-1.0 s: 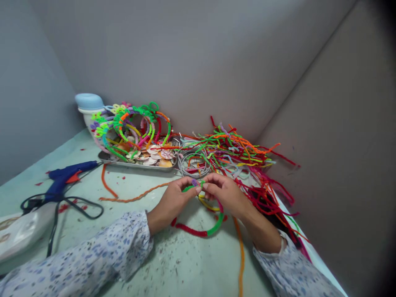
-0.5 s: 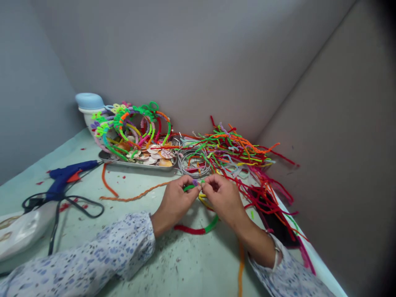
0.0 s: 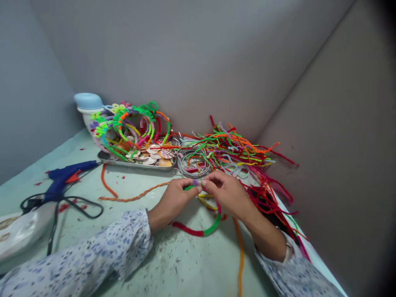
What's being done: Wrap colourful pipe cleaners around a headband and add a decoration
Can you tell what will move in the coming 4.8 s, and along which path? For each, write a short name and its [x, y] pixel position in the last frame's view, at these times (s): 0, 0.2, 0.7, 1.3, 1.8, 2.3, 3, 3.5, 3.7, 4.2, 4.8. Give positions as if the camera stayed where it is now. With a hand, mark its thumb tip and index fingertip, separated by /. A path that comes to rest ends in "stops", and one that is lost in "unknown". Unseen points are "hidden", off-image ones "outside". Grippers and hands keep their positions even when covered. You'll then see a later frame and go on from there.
left hand: [202, 188]/[203, 191] [203, 189]/[204, 193] [201, 188]/[202, 192] [199, 182]/[201, 184] [199, 182]/[196, 186] unknown
right hand: [205, 181]/[204, 185] [205, 183]/[205, 189] [206, 186]/[204, 190] [205, 183]/[204, 185] [202, 188]/[203, 193] [202, 187]/[201, 186] [204, 185]/[204, 182] [202, 187]/[203, 184] [201, 185]/[202, 184] [203, 185]/[202, 184] [207, 184]/[207, 189]

